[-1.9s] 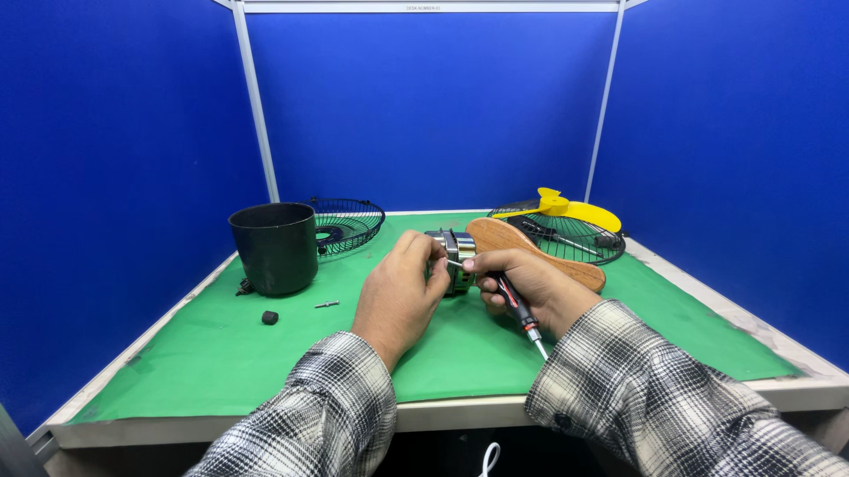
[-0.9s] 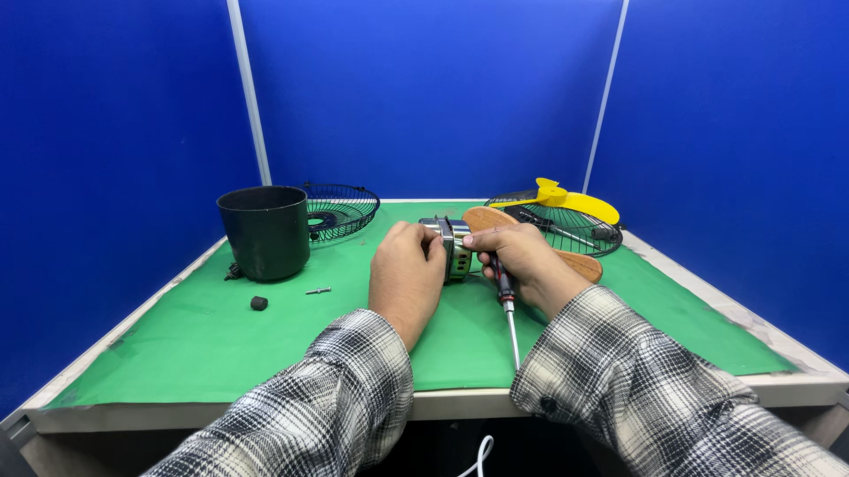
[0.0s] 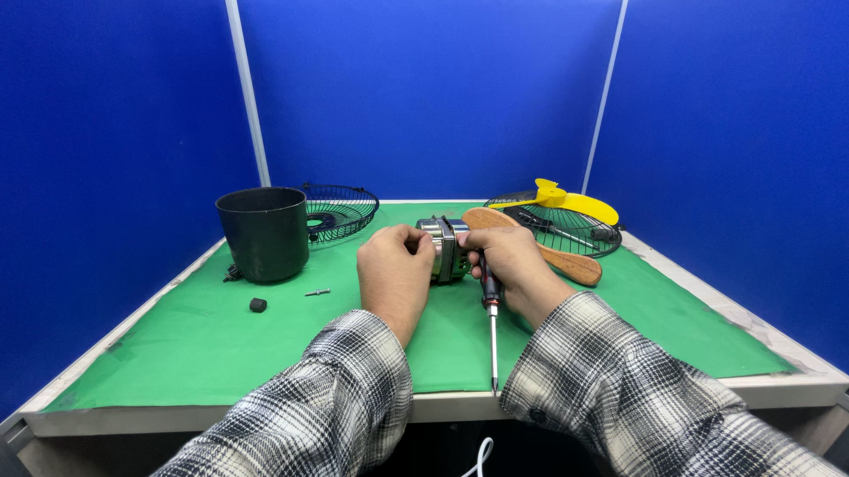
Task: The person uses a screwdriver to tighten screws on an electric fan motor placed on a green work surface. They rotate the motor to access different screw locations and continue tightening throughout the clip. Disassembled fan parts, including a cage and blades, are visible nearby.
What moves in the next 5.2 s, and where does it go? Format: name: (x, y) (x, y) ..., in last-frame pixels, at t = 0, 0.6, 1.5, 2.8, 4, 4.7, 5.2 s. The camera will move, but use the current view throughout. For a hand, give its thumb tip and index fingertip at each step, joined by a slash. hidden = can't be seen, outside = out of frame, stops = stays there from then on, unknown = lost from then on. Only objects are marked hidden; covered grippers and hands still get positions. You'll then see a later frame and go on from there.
left hand: (427, 239)/(421, 243) (427, 237)/(419, 245) (427, 237)/(425, 238) (424, 232)/(422, 239) (419, 239)/(413, 228) (426, 236)/(421, 237) (425, 241)/(420, 238)

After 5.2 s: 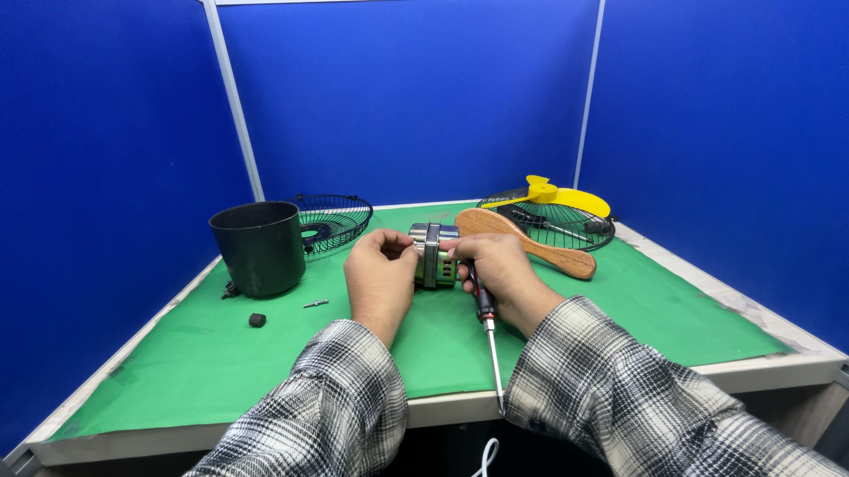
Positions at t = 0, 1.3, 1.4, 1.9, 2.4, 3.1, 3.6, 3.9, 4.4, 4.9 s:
screwdriver with black and red handle: (487, 317) (486, 315) (486, 315) (486, 315) (487, 315) (488, 316) (499, 232) (504, 217) (517, 236) (513, 238)
left hand: (412, 248)/(407, 246) (413, 247)/(400, 235) (413, 243)/(399, 235) (414, 247)/(400, 233) (418, 246)/(402, 234) (423, 251)/(408, 233) (445, 267)/(416, 221) (444, 264)/(409, 229) (437, 259)/(412, 223) (422, 246)/(418, 242)
right hand: (457, 253)/(441, 248) (458, 254)/(442, 248) (458, 254)/(442, 248) (458, 255)/(442, 247) (458, 254)/(442, 248) (461, 248)/(448, 247) (549, 231)/(546, 237) (546, 220)/(542, 224) (553, 218)/(578, 220) (551, 221)/(575, 225)

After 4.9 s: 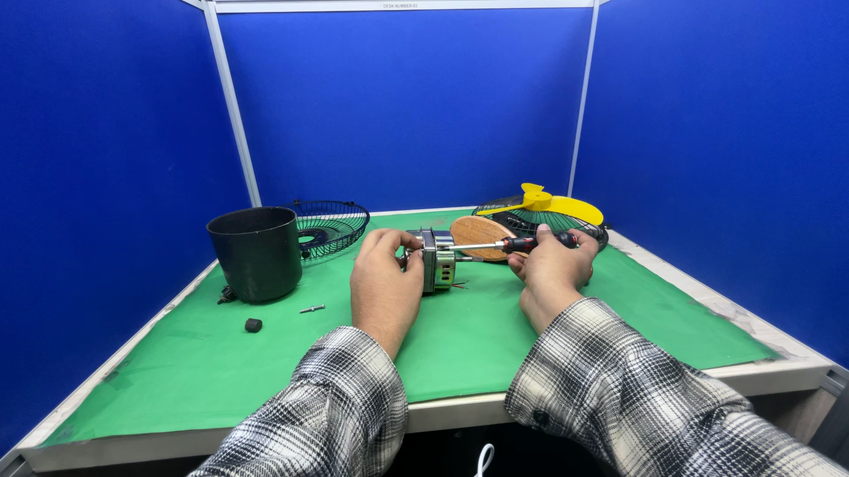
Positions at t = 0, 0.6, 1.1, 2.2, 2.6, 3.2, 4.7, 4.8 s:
left hand: (418, 253)/(415, 249) (419, 252)/(416, 250) (418, 252)/(416, 249) (416, 253)/(415, 252) (420, 255)/(416, 251) (418, 254)/(417, 253) (414, 252)/(400, 232) (410, 251)/(399, 236)

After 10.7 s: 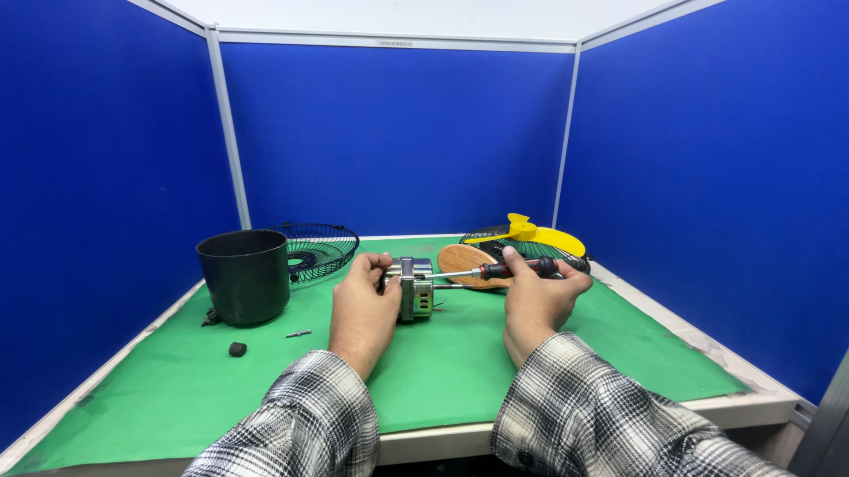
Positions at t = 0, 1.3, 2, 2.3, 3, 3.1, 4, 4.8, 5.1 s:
screwdriver with black and red handle: (486, 272) (483, 271) (484, 273) (482, 275) (496, 325) (484, 331) (485, 338) (503, 317) (494, 332)
left hand: (394, 277)/(387, 264) (393, 279)/(386, 264) (391, 279)/(385, 266) (390, 280)/(385, 267) (435, 308)/(385, 256) (441, 291)/(386, 258) (364, 300)/(363, 272) (304, 295)/(310, 282) (401, 261)/(400, 221)
right hand: (511, 254)/(557, 265) (512, 263)/(554, 262) (513, 260)/(554, 262) (511, 261)/(553, 265) (479, 283)/(484, 275) (457, 287)/(456, 276) (451, 291)/(468, 292) (489, 253)/(495, 265) (456, 259)/(450, 274)

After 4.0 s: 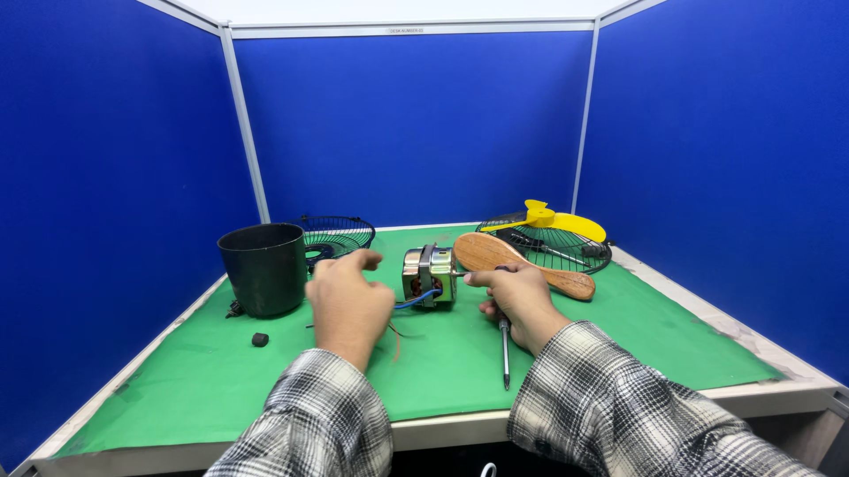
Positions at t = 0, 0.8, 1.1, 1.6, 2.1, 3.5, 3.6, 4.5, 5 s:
screwdriver with black and red handle: (504, 322) (522, 301) (513, 316) (503, 325) stops
left hand: (381, 286)/(380, 258) (322, 282)/(328, 269) (417, 246)/(415, 205) (441, 278)/(433, 224) (449, 283)/(421, 220) stops
right hand: (469, 275)/(486, 276) (507, 237)/(513, 248) (473, 243)/(467, 258) (461, 265)/(459, 277) (461, 270)/(465, 281) (465, 278)/(466, 282) (465, 278)/(467, 281) (465, 279)/(465, 284) (468, 279)/(471, 278)

